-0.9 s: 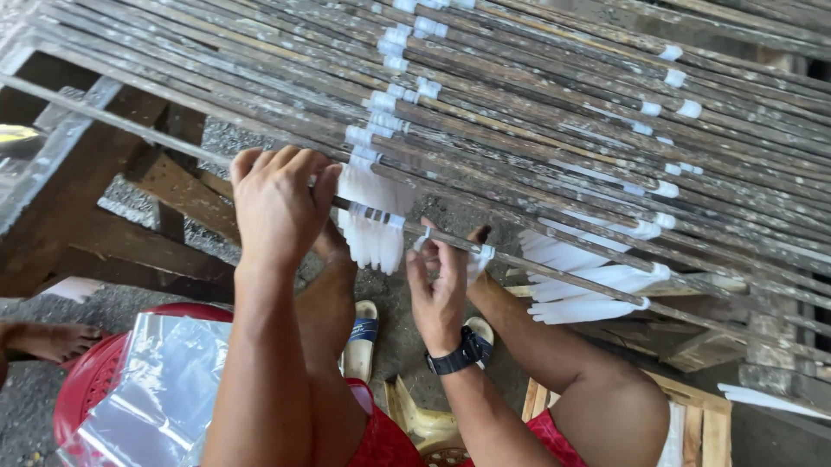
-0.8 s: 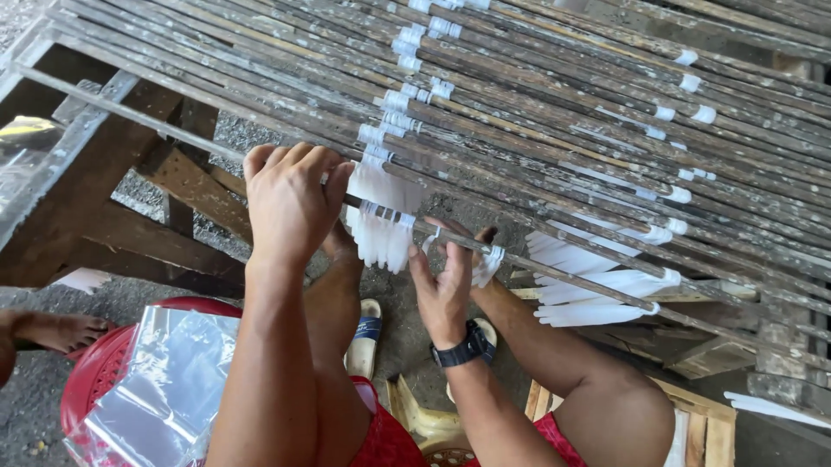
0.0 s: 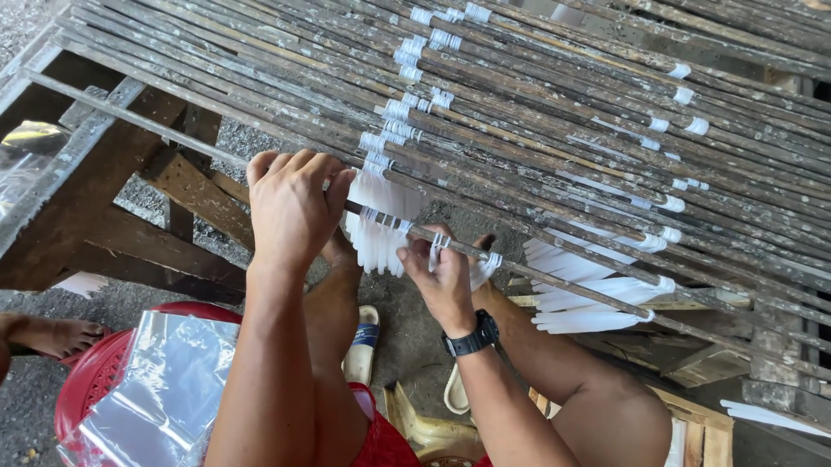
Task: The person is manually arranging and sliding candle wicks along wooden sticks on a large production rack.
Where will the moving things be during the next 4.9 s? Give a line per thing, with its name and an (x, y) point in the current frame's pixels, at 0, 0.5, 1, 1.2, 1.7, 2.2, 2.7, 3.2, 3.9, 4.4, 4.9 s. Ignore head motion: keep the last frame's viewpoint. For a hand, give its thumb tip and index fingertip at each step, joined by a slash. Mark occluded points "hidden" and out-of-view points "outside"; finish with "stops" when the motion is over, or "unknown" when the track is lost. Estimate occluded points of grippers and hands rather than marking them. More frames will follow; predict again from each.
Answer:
long wooden stick: (431, 237) (434, 240) (436, 239) (434, 239) (434, 241) (436, 240) (437, 238) (443, 243) (463, 249) (477, 245) (491, 254)
small bunch of white candles: (436, 253) (432, 256) (424, 270) (424, 267) (427, 270) (427, 269) (429, 259) (483, 273) (615, 322) (600, 332) (612, 349)
small bunch of white candles: (482, 272) (482, 272) (482, 272) (482, 272) (482, 272) (482, 272) (490, 275) (498, 278) (634, 329) (625, 354) (651, 389)
fanned bunch of white candles: (588, 318) (588, 318) (588, 318) (588, 318) (588, 318) (588, 318) (588, 318) (588, 318) (605, 328) (591, 328) (600, 338)
left hand: (353, 172)/(340, 178) (355, 173)/(340, 180) (355, 174)/(338, 181) (355, 173)/(338, 180) (352, 175)/(338, 182) (353, 169)/(335, 185) (352, 167)/(339, 183) (346, 166)/(332, 188) (354, 170)/(338, 181) (376, 199)/(359, 198) (414, 222)/(398, 222)
right hand: (396, 251)/(407, 242) (397, 250)/(406, 242) (428, 249)/(423, 234) (429, 262)/(426, 240) (443, 266)/(445, 245) (423, 338)/(423, 321) (428, 250)/(439, 225) (512, 267)/(527, 260) (659, 325)/(677, 313) (657, 322)/(670, 315) (674, 342)/(680, 326)

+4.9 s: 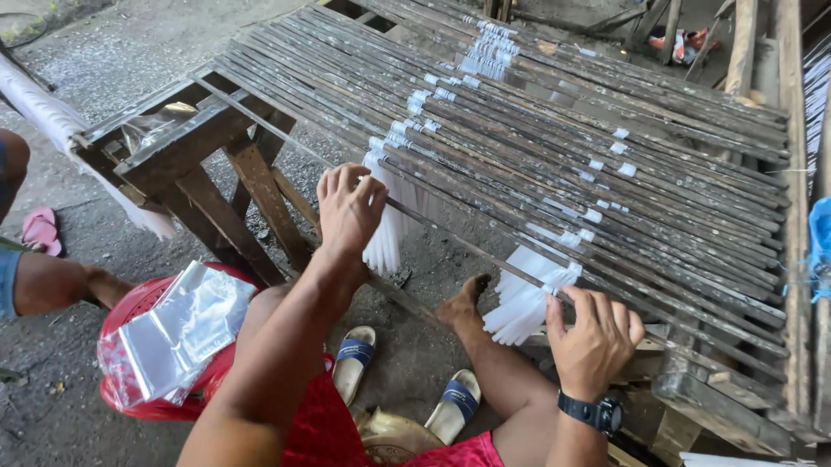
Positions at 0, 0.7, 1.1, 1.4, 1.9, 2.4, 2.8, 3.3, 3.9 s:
long wooden stick: (441, 231) (452, 235) (454, 237) (455, 238) (455, 234) (460, 224) (460, 217) stops
large bunch of white candles: (383, 240) (384, 233) (393, 240) (398, 243) (389, 235) (403, 227) stops
small bunch of white candles: (523, 318) (541, 323) (527, 300) (529, 298) hidden hidden hidden hidden hidden
fanned bunch of white candles: (525, 320) (533, 324) (523, 314) (527, 314) (529, 307) (535, 309) (536, 295) stops
left hand: (385, 189)/(375, 190) (394, 212)/(370, 195) (395, 208)/(383, 206) (398, 209)/(387, 211) (391, 211)/(381, 199) (368, 183)/(365, 179) (351, 160)/(351, 162) (369, 89)/(351, 68) (363, 88)/(347, 75)
right hand: (550, 291)/(565, 289) (561, 293)/(574, 289) (553, 285)/(564, 281) (554, 285)/(565, 279) (577, 287)/(579, 276) (594, 290)/(602, 275) (621, 273)/(612, 267) (460, 286)/(472, 288) (592, 86)/(583, 76)

